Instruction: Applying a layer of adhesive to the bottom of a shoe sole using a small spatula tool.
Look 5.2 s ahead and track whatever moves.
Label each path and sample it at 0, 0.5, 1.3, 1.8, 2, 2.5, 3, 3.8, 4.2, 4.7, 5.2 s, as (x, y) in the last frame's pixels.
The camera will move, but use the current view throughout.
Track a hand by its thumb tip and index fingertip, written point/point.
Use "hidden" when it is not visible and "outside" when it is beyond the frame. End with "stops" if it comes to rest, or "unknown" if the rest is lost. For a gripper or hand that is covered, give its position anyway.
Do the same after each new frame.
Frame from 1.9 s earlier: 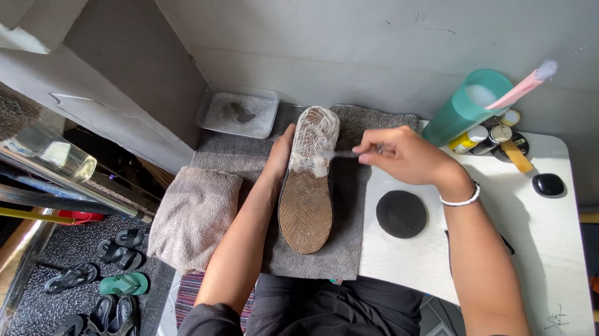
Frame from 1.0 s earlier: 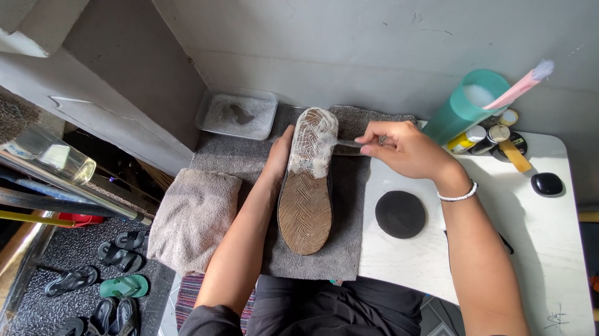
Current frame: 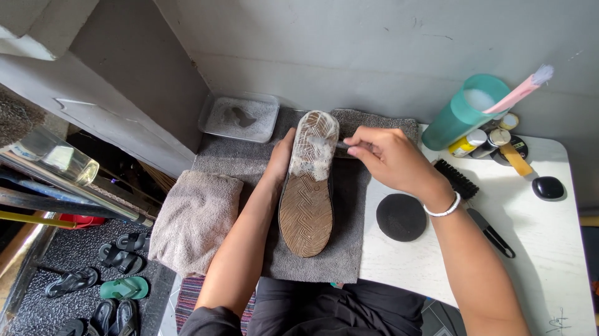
small clear toothbrush: (339, 144) (347, 123) (329, 139) (337, 136) (338, 140) (349, 123) (347, 136) (354, 133) (357, 132) (353, 143) (352, 134)
left hand: (299, 129)/(308, 140) (304, 124)/(300, 137) (309, 121)/(302, 135) (307, 122)/(299, 134) (305, 122)/(296, 134) (305, 121)/(299, 132) (300, 124)/(306, 135) (301, 126)/(307, 136) (307, 123)/(314, 135) (302, 124)/(310, 137) (299, 126)/(304, 137)
right hand: (354, 149)/(352, 151) (362, 133)/(360, 133) (344, 145)/(342, 149) (352, 143)/(349, 144) (356, 148)/(354, 148) (367, 134)/(364, 131) (367, 144)/(364, 141) (373, 140)/(372, 140) (374, 141)/(371, 138) (372, 149)/(369, 148) (370, 142)/(367, 139)

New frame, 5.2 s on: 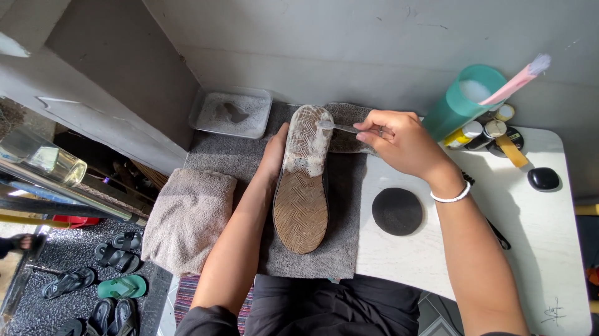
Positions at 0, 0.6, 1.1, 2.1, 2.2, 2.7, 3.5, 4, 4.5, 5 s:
small clear toothbrush: (345, 128) (339, 145) (330, 154) (326, 158) (322, 142) (320, 144) (327, 137) (331, 151) (343, 130) (335, 163)
right hand: (363, 136)/(361, 133) (358, 149)/(354, 148) (343, 158)/(340, 158) (339, 160)/(337, 163) (336, 147)/(336, 148) (335, 149)/(335, 149) (341, 142)/(340, 143) (347, 153)/(346, 156) (364, 136)/(362, 137) (359, 162)/(356, 167)

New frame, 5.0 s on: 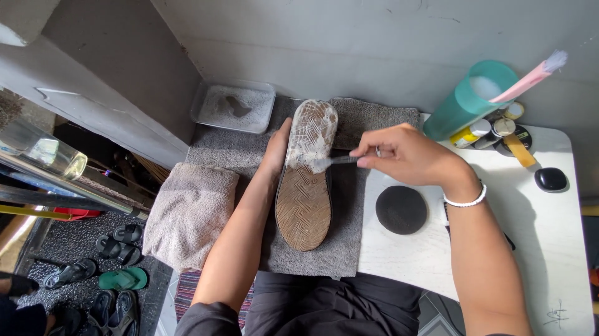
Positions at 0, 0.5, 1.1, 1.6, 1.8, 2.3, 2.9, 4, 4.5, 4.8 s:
small clear toothbrush: (342, 160) (343, 154) (348, 128) (341, 141) (334, 141) (341, 122) (341, 138) (334, 128) (330, 138) (322, 143)
left hand: (295, 115)/(303, 125) (295, 116)/(304, 126) (296, 115)/(305, 127) (293, 116)/(302, 127) (295, 116)/(303, 127) (295, 116)/(304, 128) (297, 116)/(307, 129) (298, 118)/(307, 129) (306, 110)/(302, 125) (307, 110)/(302, 125)
right hand: (366, 159)/(362, 164) (364, 154)/(361, 155) (369, 135)/(365, 134) (362, 146)/(358, 146) (352, 144)/(349, 144) (357, 127)/(353, 126) (361, 143)/(356, 141) (347, 135)/(345, 139) (342, 148)/(342, 151) (337, 148)/(338, 155)

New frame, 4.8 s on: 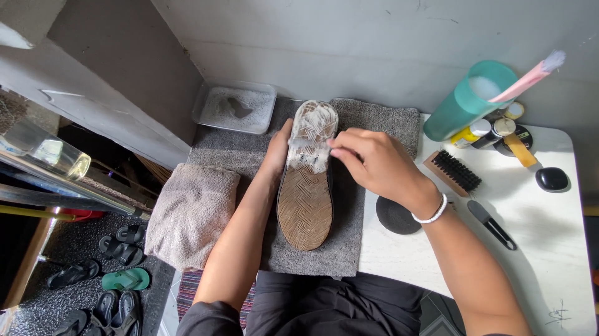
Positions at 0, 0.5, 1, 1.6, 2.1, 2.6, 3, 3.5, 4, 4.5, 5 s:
small clear toothbrush: (320, 144) (332, 139) (332, 156) (339, 154) (352, 125) (344, 118) (345, 110) (338, 114) (329, 126) (340, 109) (341, 123)
left hand: (305, 111)/(300, 126) (294, 116)/(300, 128) stops
right hand: (335, 148)/(336, 156) (345, 142)/(346, 147) (350, 157)/(349, 160) (362, 158)/(359, 157) (371, 131)/(367, 131) (363, 131)/(362, 126) (360, 122)/(360, 120) (352, 126)/(349, 125) (344, 132)/(340, 134) (358, 119)/(356, 122) (358, 131)/(357, 130)

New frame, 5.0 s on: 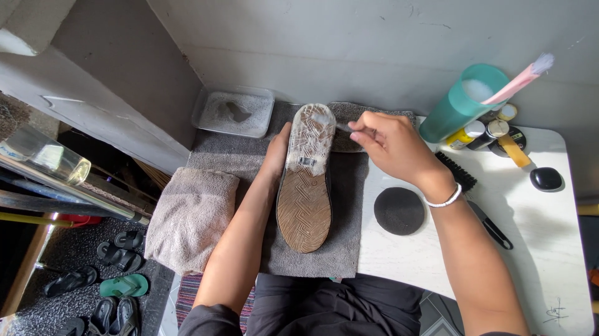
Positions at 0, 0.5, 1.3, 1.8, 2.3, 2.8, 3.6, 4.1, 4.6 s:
small clear toothbrush: (341, 126) (344, 137) (347, 127) (338, 133) (329, 147) (321, 154) (327, 156) (332, 156) (334, 148)
right hand: (358, 134)/(357, 133) (364, 143)/(359, 142) (367, 136)/(363, 134) (358, 140)/(351, 138) (342, 151)/(337, 153) (338, 160)/(334, 165) (344, 158)/(341, 152) (348, 156)/(347, 155) (351, 150)/(351, 148)

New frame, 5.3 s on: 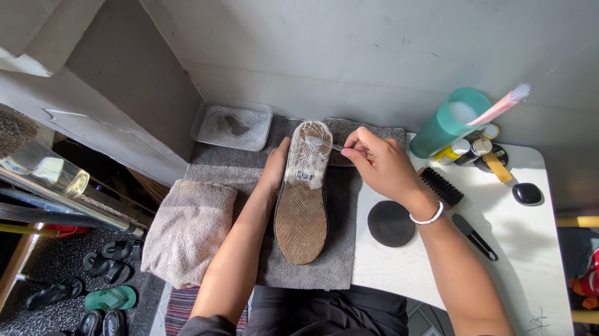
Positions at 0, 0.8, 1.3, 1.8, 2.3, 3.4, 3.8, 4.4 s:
small clear toothbrush: (335, 147) (333, 145) (332, 138) (330, 157) (339, 153) (333, 166) (337, 155) (328, 187)
right hand: (348, 152)/(347, 149) (343, 152)/(348, 152) (343, 146)/(349, 148) (345, 166)/(350, 169) (351, 164)/(357, 168) (339, 182)/(345, 188) (344, 169)/(351, 176) (337, 201)/(345, 207)

